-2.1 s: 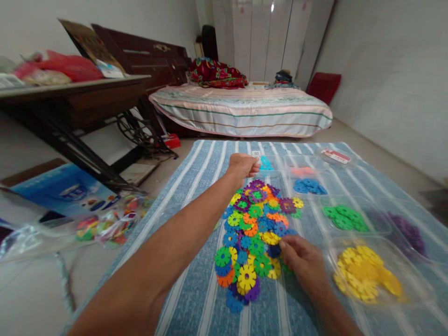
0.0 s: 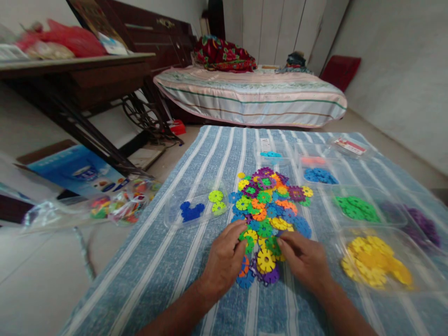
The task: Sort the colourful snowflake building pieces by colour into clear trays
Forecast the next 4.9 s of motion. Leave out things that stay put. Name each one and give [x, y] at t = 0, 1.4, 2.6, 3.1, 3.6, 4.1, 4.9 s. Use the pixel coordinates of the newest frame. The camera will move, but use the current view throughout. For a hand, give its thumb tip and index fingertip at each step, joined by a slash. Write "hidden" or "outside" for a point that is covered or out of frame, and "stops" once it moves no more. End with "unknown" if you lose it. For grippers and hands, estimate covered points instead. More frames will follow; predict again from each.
large yellow snowflake piece: [266, 260] [269, 266] [290, 264] [359, 250] hidden hidden hidden
yellow snowflake piece: hidden [253, 239] [253, 239] [253, 239] [253, 239] [276, 245] hidden
left hand: [242, 240]/[249, 228] [243, 243]/[248, 235] [244, 246]/[251, 238] [244, 247]/[251, 241] [247, 246]/[251, 240] [246, 246]/[248, 242] [239, 240]/[244, 237]
right hand: [280, 242]/[278, 245] [265, 277]/[266, 259] [293, 255]/[301, 265] [363, 252]/[362, 248] [262, 244]/[260, 242] [283, 246]/[285, 254] [275, 283]/[273, 276]

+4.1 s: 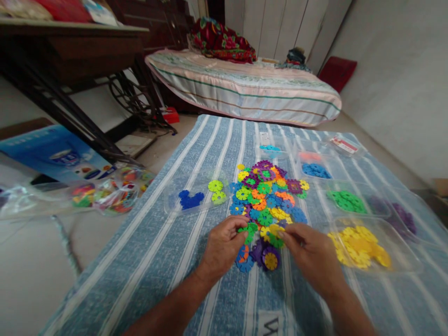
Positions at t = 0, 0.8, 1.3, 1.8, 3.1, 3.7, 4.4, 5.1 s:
small yellow snowflake piece: [271, 261] [270, 262] [291, 252] [315, 241] hidden hidden hidden hidden
orange snowflake piece: [243, 255] [243, 255] [243, 255] [242, 252] [270, 238] [271, 235] [318, 138] hidden
large blue snowflake piece: hidden hidden hidden hidden [242, 244] [248, 230] [241, 231] [244, 234]
left hand: [246, 233]/[248, 230] [239, 227]/[244, 224] [239, 253]/[236, 247] [238, 258]/[238, 252] [248, 248]/[253, 229] [242, 238]/[249, 229] [236, 232]/[239, 223] [238, 237]/[245, 226]
right hand: [283, 233]/[283, 240] [272, 267]/[270, 261] [279, 268]/[269, 260] [325, 252]/[321, 245] [278, 240]/[279, 257] [278, 238]/[278, 253] [325, 137]/[326, 139] [261, 237]/[257, 239]

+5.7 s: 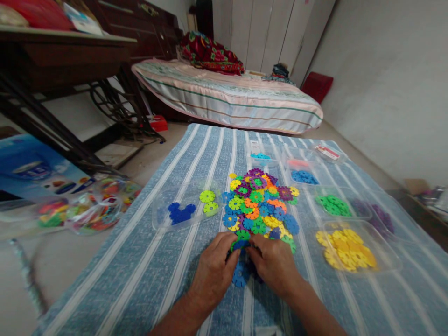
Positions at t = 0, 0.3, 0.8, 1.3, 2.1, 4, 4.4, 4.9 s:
large blue snowflake piece: [242, 245] [246, 246] [266, 232] [305, 172] hidden hidden hidden hidden
small dark blue snowflake piece: hidden hidden hidden [228, 243] hidden [182, 204] hidden hidden
left hand: [235, 249]/[241, 240] [236, 250]/[242, 240] [238, 249]/[243, 247] [231, 244]/[234, 241] [240, 251]/[242, 239] [187, 205]/[186, 210] [259, 267]/[257, 267] [262, 260]/[260, 269]
right hand: [251, 247]/[250, 251] [255, 247]/[256, 256] [273, 233]/[278, 246] [314, 176]/[313, 178] [255, 239]/[248, 235] [283, 218]/[281, 225] stops

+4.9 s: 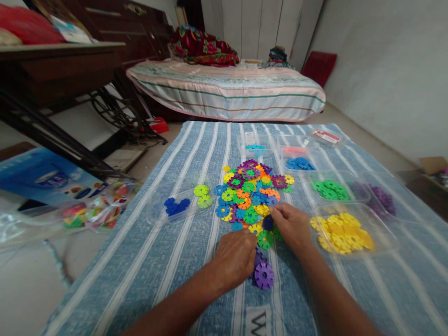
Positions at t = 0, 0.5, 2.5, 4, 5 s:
dark purple snowflake piece: [259, 259] [257, 238] hidden hidden hidden
large blue snowflake piece: [233, 275] [233, 275] [233, 275] [264, 241] hidden
left hand: [253, 247]/[252, 256] [252, 229]/[251, 239] [231, 213]/[233, 218] stops
right hand: [272, 208]/[271, 215] [259, 232]/[255, 238] unknown

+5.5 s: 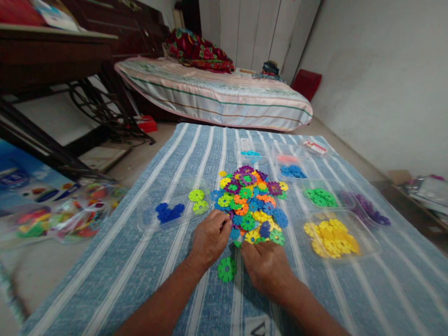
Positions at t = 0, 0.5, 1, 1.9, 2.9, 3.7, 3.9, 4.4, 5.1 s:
green snowflake piece: [238, 244] [314, 197] hidden hidden hidden hidden hidden hidden hidden
small dark blue snowflake piece: [265, 230] [265, 230] [265, 230] [266, 229] [252, 241] hidden hidden hidden hidden
large yellow snowflake piece: [253, 237] [253, 237] [253, 237] [253, 237] [253, 237] [253, 237] [253, 237] [253, 243] [287, 238]
left hand: [230, 221]/[231, 227] [229, 220]/[230, 227] [230, 221]/[231, 227] [230, 221]/[231, 227] [254, 249]/[257, 242] [166, 201]/[173, 200] [167, 203]/[172, 207] [204, 229]/[201, 234] [226, 272]/[225, 272]
right hand: [249, 252]/[245, 255] [319, 204]/[317, 203] [264, 253]/[260, 241] [270, 233]/[274, 224] [255, 241]/[262, 251] [270, 232]/[271, 244] [272, 231]/[272, 242] [254, 250]/[251, 235] [290, 240]/[294, 249]

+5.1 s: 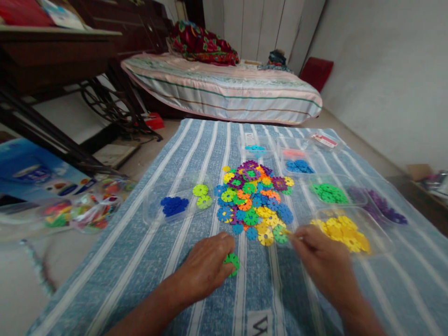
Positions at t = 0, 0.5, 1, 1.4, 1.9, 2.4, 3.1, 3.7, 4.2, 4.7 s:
green snowflake piece: [232, 265] [234, 259] [243, 248] [252, 243] hidden hidden hidden hidden hidden hidden
large yellow snowflake piece: [265, 236] [265, 236] [265, 236] [265, 236] [265, 236] [265, 235] [345, 223] hidden hidden hidden
small yellow snowflake piece: hidden hidden hidden hidden hidden hidden [261, 231] [262, 231] [299, 224] hidden
green snowflake piece: [281, 234] [281, 234] [281, 234] [281, 234] [281, 234] [281, 234] [281, 234] [281, 234] [281, 234] [272, 232]
left hand: [228, 266]/[227, 265] [231, 257]/[232, 259] [241, 247]/[242, 247] [240, 244]/[242, 248] [234, 238]/[236, 244] [224, 230]/[226, 224] [226, 231]/[228, 221] [227, 234]/[231, 225] [229, 236]/[233, 228] [232, 237]/[235, 229]
right hand: [293, 236]/[297, 245] [271, 250]/[270, 242] [252, 254]/[248, 252] [260, 243]/[264, 254] [296, 212]/[296, 210] [266, 242]/[270, 231] [331, 227]/[336, 226] [266, 236]/[265, 236] [308, 232]/[306, 234] [264, 231]/[265, 241]

